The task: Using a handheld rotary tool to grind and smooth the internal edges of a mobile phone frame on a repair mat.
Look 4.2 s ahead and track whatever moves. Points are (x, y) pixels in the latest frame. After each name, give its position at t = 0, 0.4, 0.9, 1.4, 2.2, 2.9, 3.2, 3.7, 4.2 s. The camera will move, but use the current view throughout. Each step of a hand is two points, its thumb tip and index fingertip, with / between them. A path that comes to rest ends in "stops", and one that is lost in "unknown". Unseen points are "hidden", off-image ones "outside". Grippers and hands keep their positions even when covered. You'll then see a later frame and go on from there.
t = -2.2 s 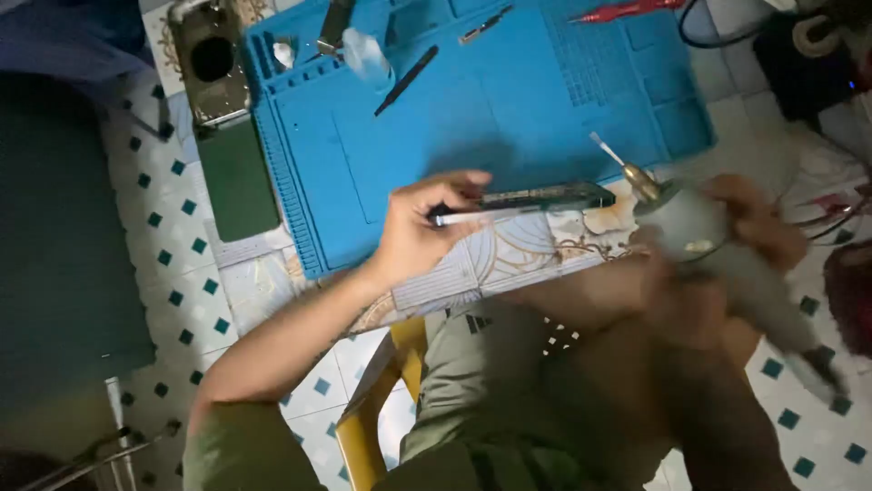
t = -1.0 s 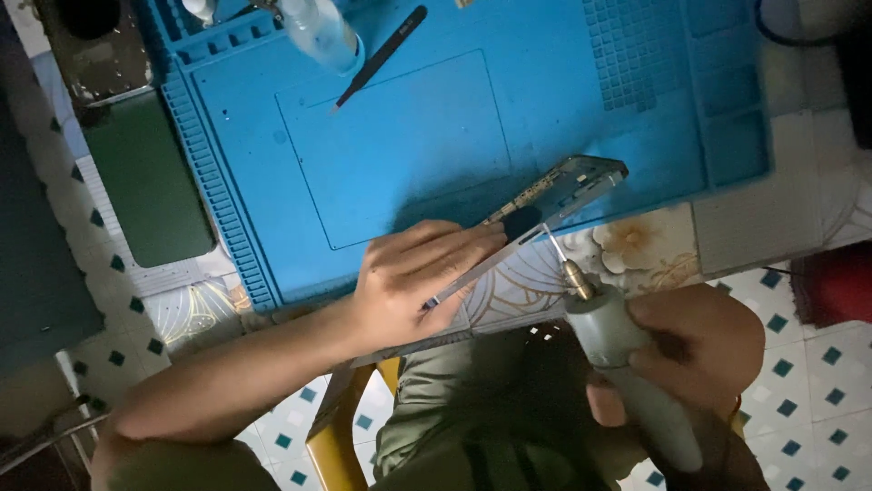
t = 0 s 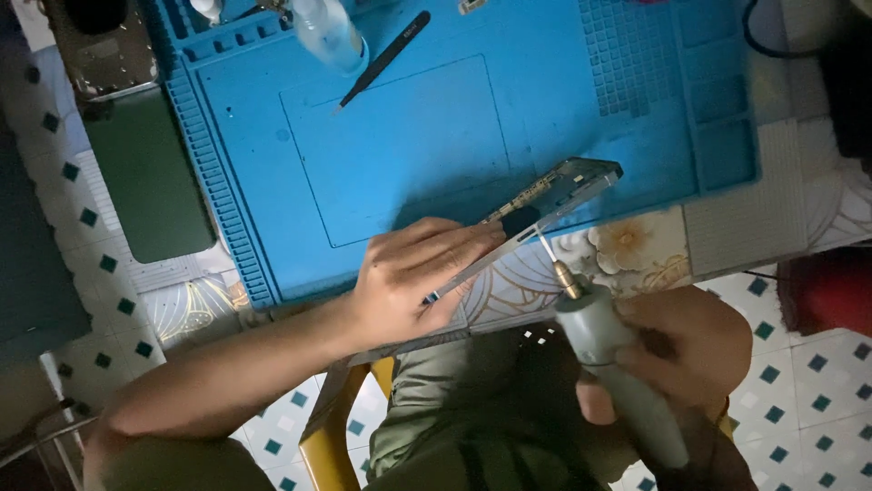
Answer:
grey handheld rotary tool: (616, 360) (600, 369) (608, 369) (628, 392) (604, 350) (598, 371) (586, 369) (591, 369) (596, 375)
right hand: (619, 353)/(614, 346) (595, 356)/(588, 365) (576, 382)/(607, 353) (634, 389)/(610, 428) (624, 354)/(613, 303) (570, 387)/(603, 355) (574, 389)/(603, 359) (575, 387)/(606, 361) (575, 389)/(591, 381)

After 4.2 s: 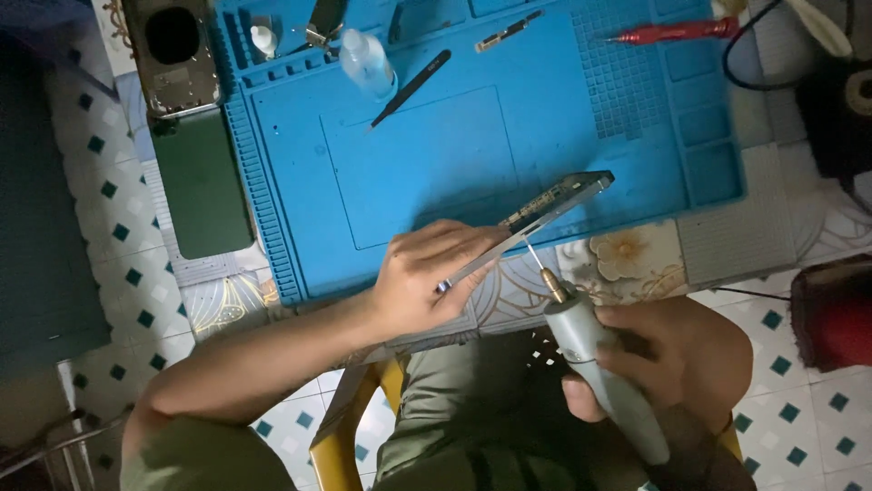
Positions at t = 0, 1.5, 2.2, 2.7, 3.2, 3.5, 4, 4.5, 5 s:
grey handheld rotary tool: (597, 364) (594, 365) (593, 364) (595, 367) (593, 370) (589, 365) (584, 371) (568, 379) (556, 389)
right hand: (578, 380)/(592, 365) (573, 387)/(598, 346) (576, 392)/(602, 344) (573, 378)/(564, 385) (571, 374)/(595, 359) (570, 387)/(596, 350) (572, 390)/(597, 358) (554, 398)/(559, 369) (535, 398)/(553, 385)

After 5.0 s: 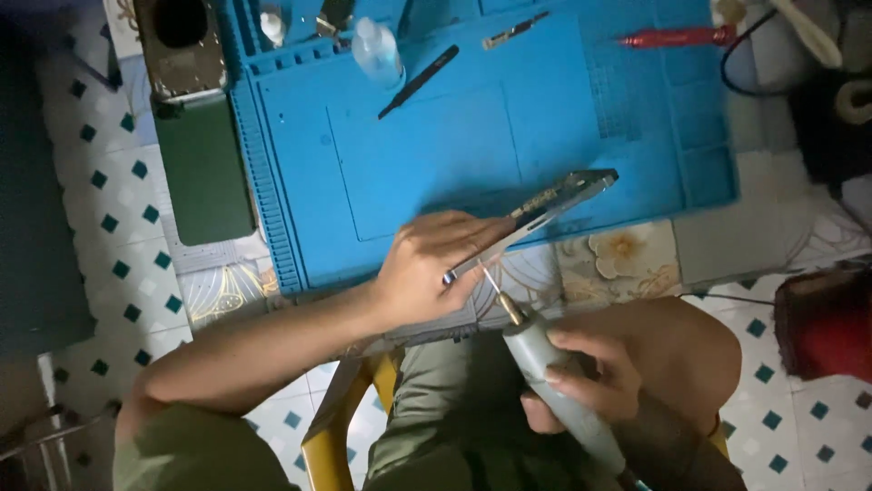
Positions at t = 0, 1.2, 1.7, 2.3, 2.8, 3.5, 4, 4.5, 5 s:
grey handheld rotary tool: (555, 382) (531, 397) (530, 401) stops
right hand: (533, 391)/(552, 378) (510, 407)/(525, 392) (501, 393)/(524, 387) (503, 408)/(522, 393) (507, 413)/(520, 394) (505, 410)/(521, 395) (500, 407)/(523, 385) (513, 400)/(530, 390) (501, 418)/(522, 387)

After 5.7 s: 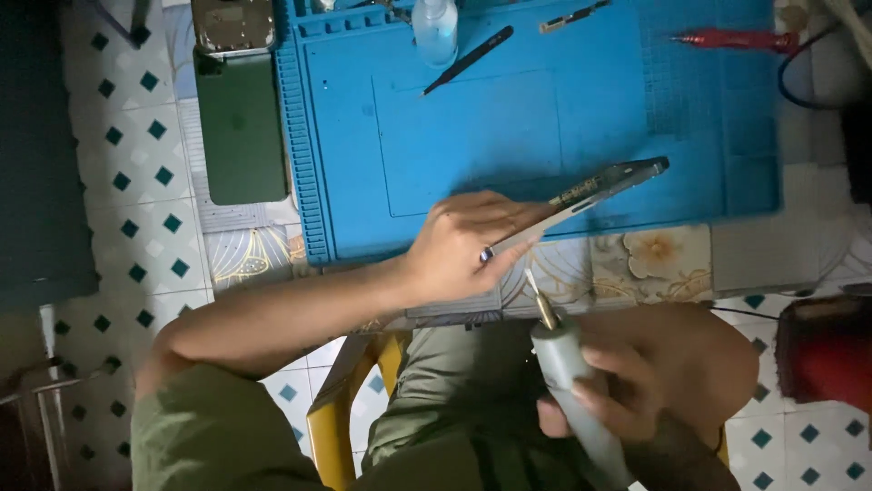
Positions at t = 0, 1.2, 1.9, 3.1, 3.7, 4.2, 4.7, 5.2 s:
grey handheld rotary tool: (576, 391) (560, 383) (555, 381) (555, 384) (553, 382) (589, 363) (581, 373) (586, 373)
right hand: (543, 398)/(594, 399) (533, 393)/(562, 380) (529, 390)/(552, 374) (529, 392)/(550, 379) (527, 391)/(550, 379) (577, 381)/(605, 366) (551, 378)/(581, 367) (563, 375)/(585, 360)

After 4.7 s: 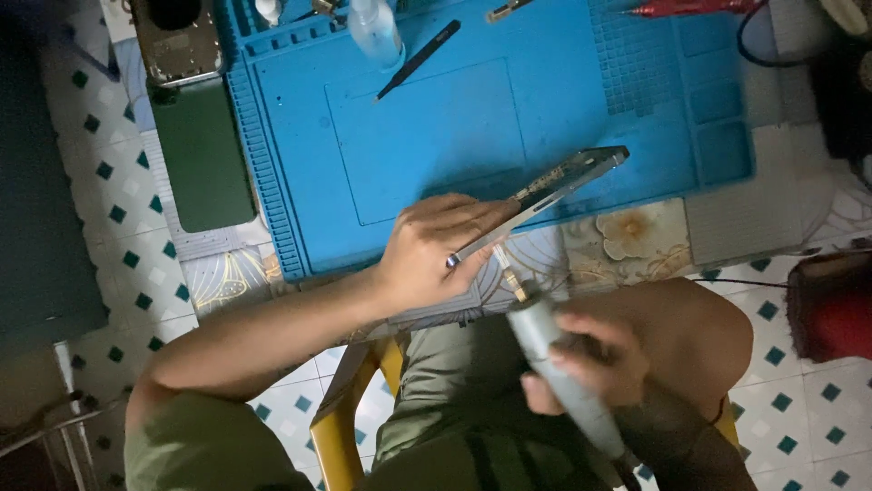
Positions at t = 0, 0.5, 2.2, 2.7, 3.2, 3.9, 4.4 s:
grey handheld rotary tool: (557, 364) (563, 364) (632, 347) (610, 365) stops
left hand: (494, 242)/(514, 208) (498, 241)/(514, 210) (498, 260)/(522, 214) (503, 268)/(521, 212) (499, 262)/(521, 212) stops
right hand: (529, 372)/(556, 358) (541, 368)/(561, 350) (628, 315)/(577, 341) (575, 380)/(575, 325) (579, 362)/(573, 357) (570, 370)/(581, 330) (572, 362)/(591, 334)

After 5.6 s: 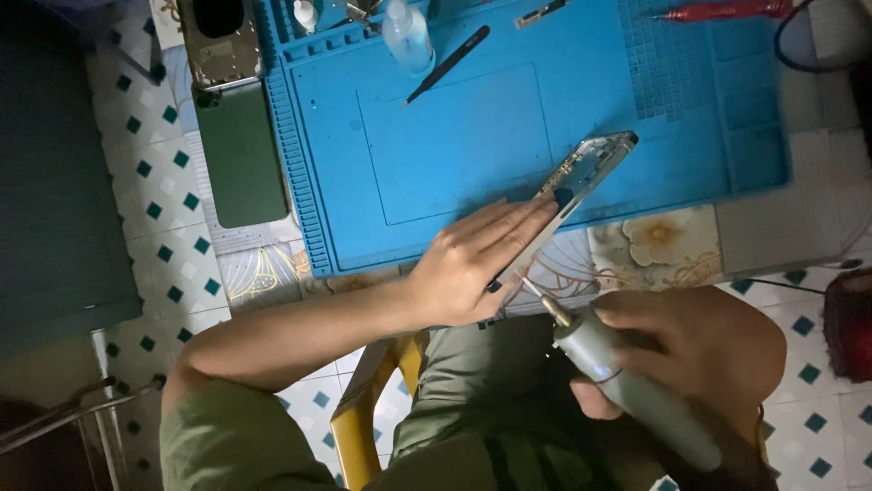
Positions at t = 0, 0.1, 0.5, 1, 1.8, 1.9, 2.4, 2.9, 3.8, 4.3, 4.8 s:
right hand: (588, 377)/(601, 357) (587, 376)/(604, 357) (586, 363)/(593, 363) (588, 374)/(594, 343) (579, 375)/(606, 350) (591, 366)/(602, 355) (584, 362)/(600, 356) (591, 353)/(618, 357) (581, 366)/(600, 348) (595, 361)/(587, 339) (597, 360)/(603, 342)

